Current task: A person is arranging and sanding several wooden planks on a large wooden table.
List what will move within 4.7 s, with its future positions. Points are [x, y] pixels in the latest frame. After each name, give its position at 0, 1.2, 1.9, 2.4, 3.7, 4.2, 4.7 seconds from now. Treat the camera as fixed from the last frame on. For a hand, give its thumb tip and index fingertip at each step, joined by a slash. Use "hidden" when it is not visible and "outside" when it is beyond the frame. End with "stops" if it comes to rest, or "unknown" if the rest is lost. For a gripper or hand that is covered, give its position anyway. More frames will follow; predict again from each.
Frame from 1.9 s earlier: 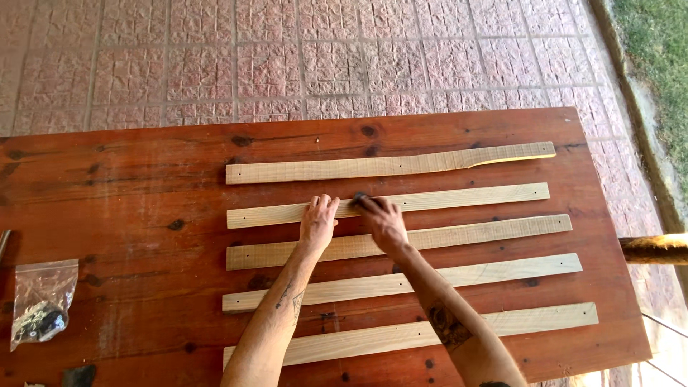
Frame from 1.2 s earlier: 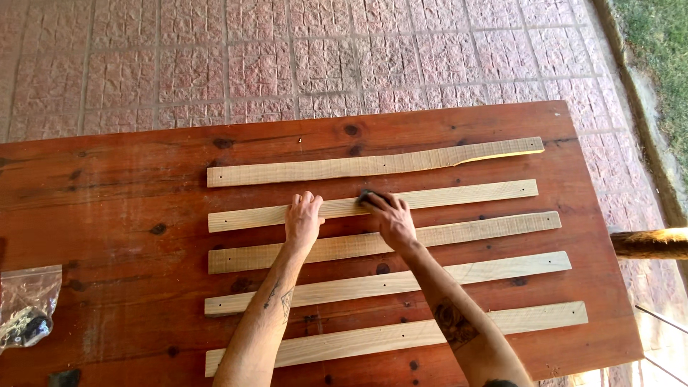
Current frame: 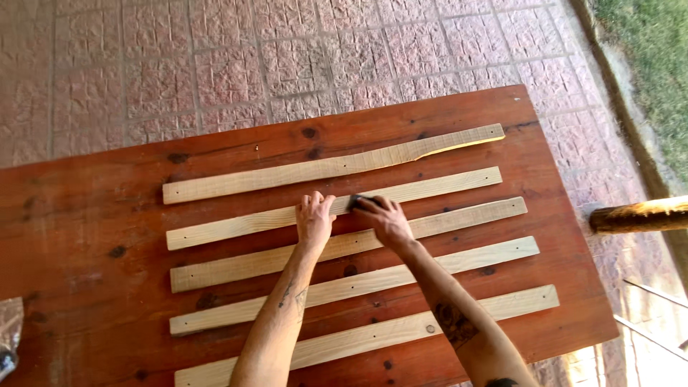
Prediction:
small dark sanding pad: [360, 203] [400, 190] [411, 193] [421, 188] [451, 182] [451, 186] [468, 182]
left hand: [334, 219]/[332, 202] [368, 212]/[370, 193] [374, 210]/[374, 192] [371, 209]/[372, 194] [402, 205]/[404, 190] stops
right hand: [376, 221]/[354, 210] [408, 211]/[392, 197] [422, 207]/[404, 202] [436, 206]/[414, 193] [461, 198]/[442, 189] [467, 204]/[445, 195] [483, 200]/[462, 188]

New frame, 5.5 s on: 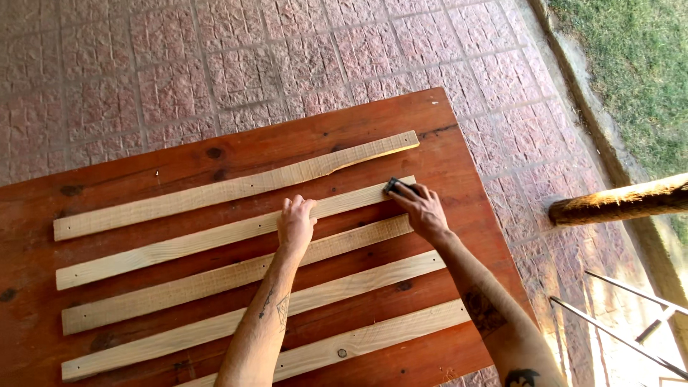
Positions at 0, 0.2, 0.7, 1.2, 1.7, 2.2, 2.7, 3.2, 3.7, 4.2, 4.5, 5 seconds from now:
small dark sanding pad: [397, 188] [401, 187] [407, 190] [425, 191] [417, 218] [305, 287] [116, 336] [63, 319] [56, 318] [69, 314] [73, 315] [85, 320]
left hand: [315, 222]/[314, 207] [315, 223]/[314, 208] [314, 223]/[314, 208] [315, 223]/[314, 209] [315, 223]/[315, 204] [210, 314]/[211, 299] [65, 348]/[50, 325] [64, 337]/[58, 311] [57, 338]/[51, 312] [73, 332]/[69, 312] [76, 330]/[74, 309] [83, 331]/[80, 308]
right hand: [409, 207]/[389, 193] [414, 209]/[394, 192] [416, 213]/[399, 196] [430, 213]/[418, 194] [425, 242]/[410, 223] [321, 308]/[300, 294] [146, 348]/[111, 348] [85, 332]/[73, 332] [74, 335]/[63, 331] [82, 330]/[66, 326] [86, 331]/[69, 323] [100, 337]/[78, 334]

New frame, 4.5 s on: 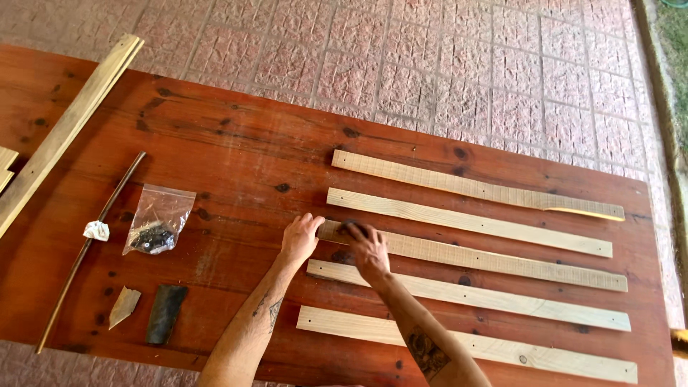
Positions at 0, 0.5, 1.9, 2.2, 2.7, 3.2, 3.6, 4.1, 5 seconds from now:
small dark sanding pad: [351, 229] [352, 237] [402, 236] [406, 235] [414, 237] [418, 239] [412, 249] [428, 253] [465, 251]
left hand: [314, 240]/[322, 223] [331, 244]/[342, 226] [347, 247]/[355, 236] [352, 249]/[359, 236] [364, 253]/[369, 240] [371, 257]/[376, 243] [380, 258]/[384, 244] [392, 265]/[397, 248] [424, 260]/[425, 251]
right hand: [358, 246]/[344, 234] [360, 255]/[343, 245] [405, 260]/[394, 240] [408, 260]/[397, 239] [417, 262]/[408, 243] [424, 261]/[412, 245] [424, 271]/[407, 256] [439, 276]/[421, 263] [468, 276]/[459, 255]

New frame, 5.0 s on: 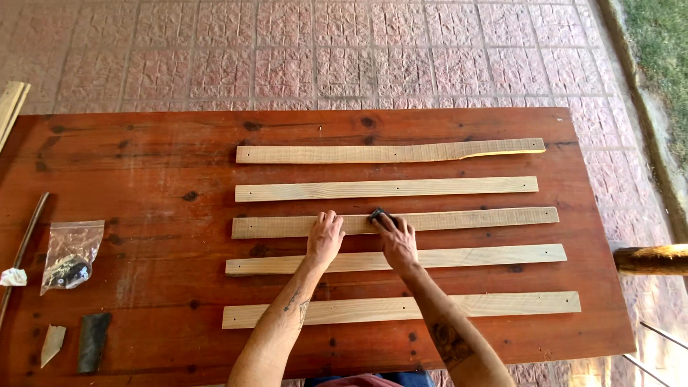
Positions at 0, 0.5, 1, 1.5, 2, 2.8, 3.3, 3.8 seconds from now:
small dark sanding pad: [380, 217] [385, 219] [405, 220] [421, 219] [437, 217] [459, 218] [465, 220] [480, 220]
left hand: [342, 236]/[339, 226] [343, 236]/[344, 219] [365, 238]/[369, 219] [384, 238]/[390, 217] [403, 237]/[406, 216] [425, 233]/[427, 214] [426, 232]/[429, 218] [448, 234]/[451, 217]
right hand: [387, 242]/[375, 223] [394, 242]/[380, 224] [415, 243]/[399, 224] [433, 241]/[416, 223] [447, 237]/[430, 220] [473, 240]/[455, 223] [480, 244]/[459, 227] [493, 243]/[474, 225]

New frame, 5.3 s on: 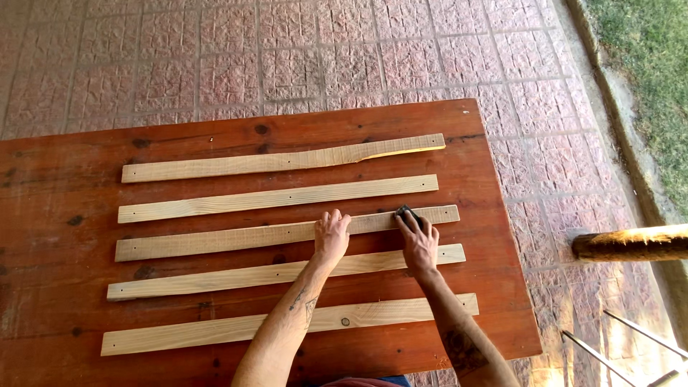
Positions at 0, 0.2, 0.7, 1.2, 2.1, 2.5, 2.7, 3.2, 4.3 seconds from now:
small dark sanding pad: [405, 215] [404, 217] [416, 217] [434, 212] [453, 219] [462, 224] [451, 227] [303, 291] [104, 293]
left hand: [346, 236]/[346, 225] [367, 238]/[367, 221] [373, 233]/[379, 219] [373, 233]/[379, 219] [373, 231]/[378, 219] [372, 232]/[378, 219] [371, 236]/[374, 219] [232, 314]/[234, 297] [111, 305]/[107, 285]
right hand: [411, 240]/[398, 219] [415, 238]/[397, 221] [428, 237]/[407, 222] [439, 234]/[426, 215] [457, 244]/[447, 222] [464, 248]/[455, 226] [454, 254]/[445, 231] [317, 312]/[299, 297] [118, 315]/[95, 304]

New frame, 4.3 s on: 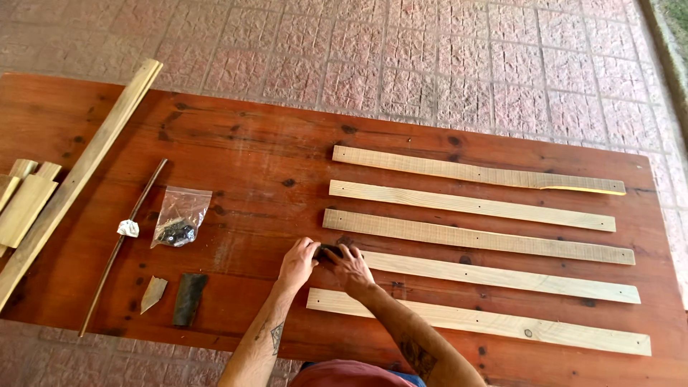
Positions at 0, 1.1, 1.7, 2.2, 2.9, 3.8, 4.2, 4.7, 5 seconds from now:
small dark sanding pad: [328, 253] [351, 247] [353, 250] [358, 255] [376, 255] [401, 257] [392, 264] [398, 265] [406, 266]
left hand: [316, 265]/[318, 246] [316, 261]/[319, 246] [332, 262]/[340, 249] [329, 261]/[339, 249] [339, 263]/[342, 250] [339, 262]/[342, 249] [359, 263]/[367, 255] [377, 269]/[376, 262] [377, 269]/[379, 260]
right hand: [337, 275]/[320, 261] [357, 266]/[344, 253] [359, 274]/[343, 257] [366, 277]/[350, 259] [383, 274]/[369, 260] [403, 278]/[393, 261] [398, 289]/[382, 270] [405, 286]/[391, 273] [408, 286]/[395, 269]

